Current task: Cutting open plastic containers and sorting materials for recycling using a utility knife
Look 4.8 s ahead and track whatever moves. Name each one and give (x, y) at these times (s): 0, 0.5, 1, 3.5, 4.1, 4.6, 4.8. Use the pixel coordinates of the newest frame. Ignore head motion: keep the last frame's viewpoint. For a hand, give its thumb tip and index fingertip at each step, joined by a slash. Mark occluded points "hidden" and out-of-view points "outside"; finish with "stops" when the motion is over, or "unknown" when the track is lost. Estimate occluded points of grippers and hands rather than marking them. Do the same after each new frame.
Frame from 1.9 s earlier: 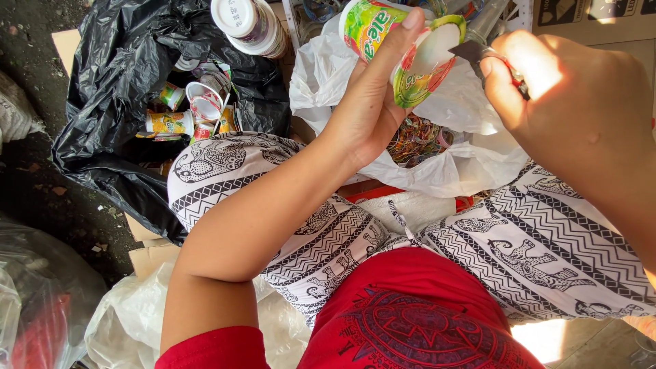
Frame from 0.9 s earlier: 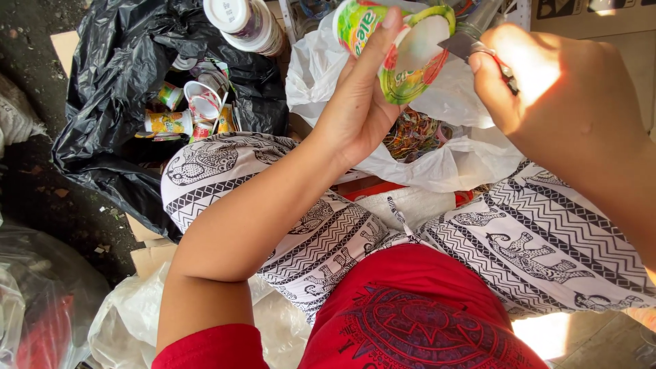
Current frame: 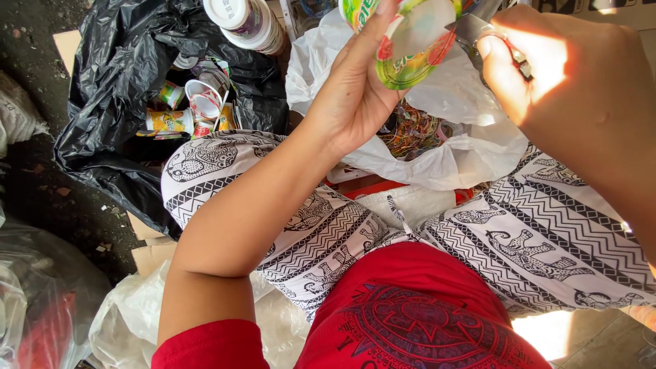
green printed plastic drink cup: (402, 33) (413, 38) (418, 37) outside outside (431, 5) (410, 22)
red utility knife: (515, 54) (507, 56) (521, 48) outside (526, 5) (522, 37) (493, 66)
left hand: (381, 17)/(409, 1) (399, 22)/(425, 10) (397, 23)/(429, 7) outside outside outside outside
right hand: (497, 48)/(494, 45) (495, 45)/(504, 56) (505, 41)/(507, 31) outside (519, 22)/(543, 9) (504, 58)/(524, 61) (486, 64)/(491, 53)

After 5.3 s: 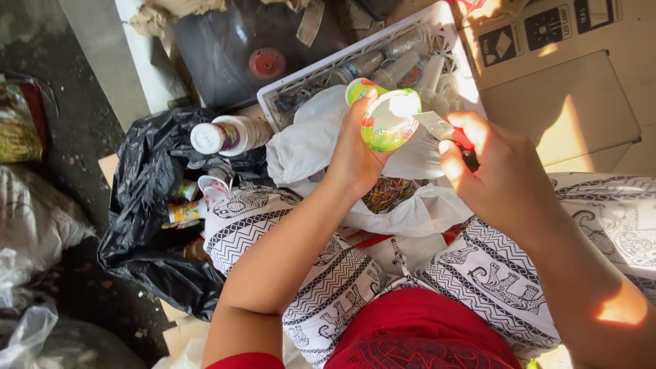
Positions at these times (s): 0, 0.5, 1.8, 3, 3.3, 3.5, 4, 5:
green printed plastic drink cup: (383, 115) (365, 149) (349, 152) (369, 121) (369, 119) (364, 120) (312, 123) (314, 126)
red utility knife: (459, 137) (436, 172) (419, 165) (453, 141) (450, 141) (439, 138) (366, 138) (366, 148)
left hand: (368, 99)/(380, 91) (350, 140)/(349, 135) (335, 142)/(339, 139) (360, 111)/(348, 108) (362, 109)/(345, 109) (356, 111)/(344, 109) (302, 115)/(297, 118) (293, 116)/(300, 123)
right hand: (450, 151)/(450, 120) (427, 179)/(421, 158) (418, 159)/(407, 145) (446, 133)/(440, 118) (444, 136)/(437, 119) (433, 132)/(433, 116) (359, 140)/(357, 128) (346, 147)/(346, 137)

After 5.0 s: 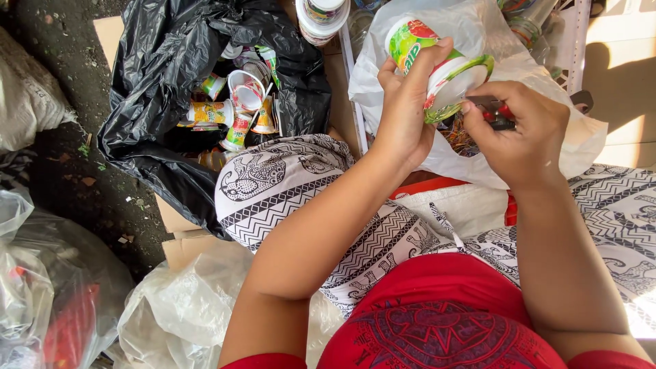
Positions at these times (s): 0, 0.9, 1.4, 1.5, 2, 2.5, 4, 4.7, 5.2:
green printed plastic drink cup: (437, 68) (420, 61) (423, 63) (424, 63) (421, 64) (419, 71) (424, 57) (430, 63) (432, 66)
red utility knife: (498, 113) (514, 99) (496, 108) (497, 108) (495, 108) (492, 109) (491, 96) (511, 99) (511, 104)
left hand: (438, 52)/(400, 56) (425, 47)/(389, 46) (434, 50)/(391, 47) (435, 52)/(393, 50) (431, 49)/(385, 50) (428, 52)/(391, 57) (422, 38)/(394, 41) (412, 34)/(434, 31) (413, 37)/(434, 36)
right hand: (467, 105)/(476, 92) (500, 91)/(499, 73) (483, 103)/(480, 81) (485, 104)/(484, 83) (486, 101)/(482, 93) (483, 103)/(480, 90) (480, 91)/(479, 82) (495, 89)/(495, 76) (494, 96)/(494, 85)

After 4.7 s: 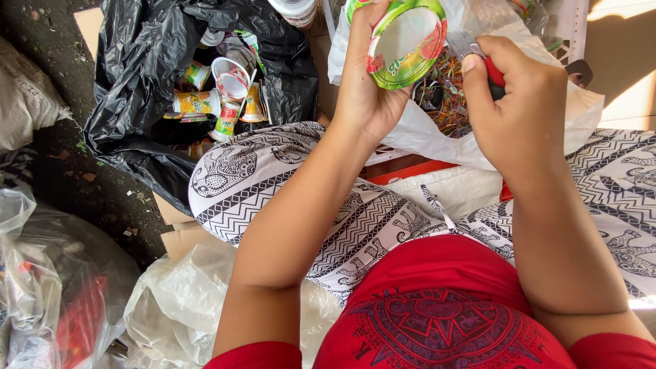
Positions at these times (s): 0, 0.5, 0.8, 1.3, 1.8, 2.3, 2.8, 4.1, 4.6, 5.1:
green printed plastic drink cup: (400, 39) (401, 42) (398, 42) (395, 40) (391, 37) (392, 36) (390, 36) (414, 45) (417, 47) (433, 50)
red utility knife: (490, 71) (489, 77) (482, 77) (472, 73) (464, 74) (464, 77) (473, 74) (450, 103) (452, 100) (461, 96)
left hand: (376, 9)/(402, 3) (376, 12)/(401, 9) (375, 13)/(407, 9) (376, 19)/(378, 25) (372, 22)/(370, 25) (369, 18)/(375, 21) (363, 23)/(374, 11) (400, 29)/(406, 31) (408, 29)/(408, 38) (430, 33)/(399, 22)
right hand: (472, 62)/(472, 47) (470, 70)/(470, 57) (464, 71)/(462, 60) (459, 68)/(459, 53) (453, 70)/(454, 58) (453, 71)/(452, 60) (459, 69)/(459, 54) (416, 114)/(425, 65) (418, 103)/(425, 93) (422, 101)/(427, 89)

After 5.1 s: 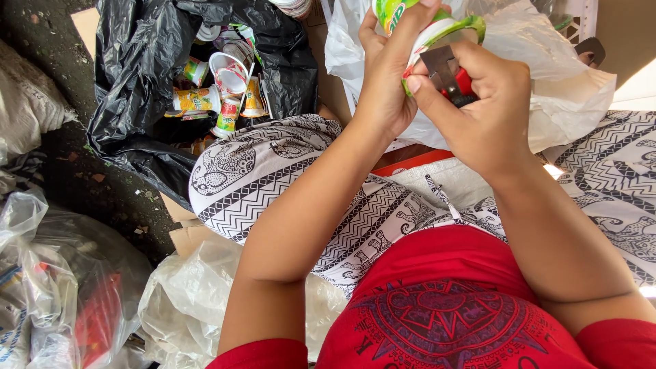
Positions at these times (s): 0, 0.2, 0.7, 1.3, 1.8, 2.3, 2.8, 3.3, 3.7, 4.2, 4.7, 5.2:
green printed plastic drink cup: (426, 34) (436, 35) (428, 35) (407, 30) (399, 30) (388, 30) (389, 32) (388, 32) (380, 33) (379, 33) (380, 27) (399, 34)
red utility knife: (455, 80) (464, 85) (469, 89) (496, 75) (483, 78) (465, 73) (461, 75) (462, 76) (459, 78) (464, 83) (471, 78) (445, 95)
left hand: (421, 15)/(391, 7) (434, 15)/(390, 6) (433, 16)/(386, 9) outside (370, 3)/(375, 9) (362, 8)/(364, 9) (366, 13)/(365, 11) (366, 7)/outside (356, 14)/outside (337, 3)/outside outside (347, 9)/(384, 4)
right hand: (415, 87)/(419, 75) (421, 88)/(425, 72) (428, 99)/(431, 86) (477, 66)/(466, 52) (471, 76)/(472, 63) (453, 70)/(455, 58) (449, 74)/(448, 61) (448, 73)/(446, 60) (443, 72)/(438, 59) (448, 79)/(446, 65) (454, 72)/(453, 58) (438, 97)/(432, 64)

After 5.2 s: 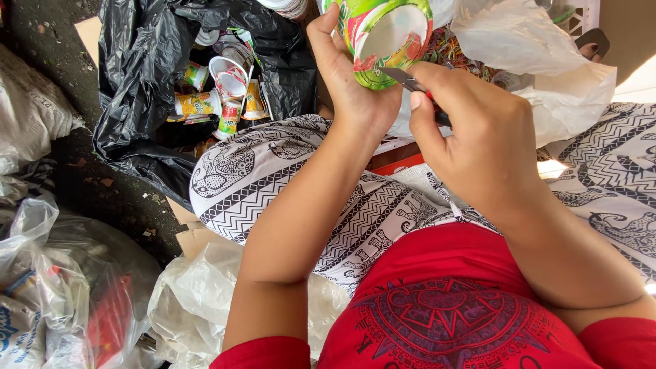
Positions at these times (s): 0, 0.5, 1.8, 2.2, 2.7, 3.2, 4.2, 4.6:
green printed plastic drink cup: (383, 37) (379, 37) (373, 40) (376, 41) (383, 43) (392, 41) (372, 29) (341, 23)
red utility knife: (430, 97) (416, 107) (476, 117) (476, 108) (504, 91) (527, 78) (457, 85) (481, 144)
green foil lid piece: hidden hidden hidden hidden hidden (394, 71) (399, 77) (430, 133)
left hand: (329, 16)/(366, 8) (325, 17)/(358, 5) (328, 17)/(357, 11) (328, 17)/(359, 10) (334, 14)/(368, 8) (340, 7)/(377, 6) (360, 27)/(345, 10) (313, 26)/outside
right hand: (424, 100)/(415, 67) (417, 105)/(401, 80) (423, 100)/(407, 78) (427, 101)/(412, 76) (438, 81)/(428, 65) (467, 68)/(444, 50) (417, 81)/(419, 75) (456, 148)/(441, 139)

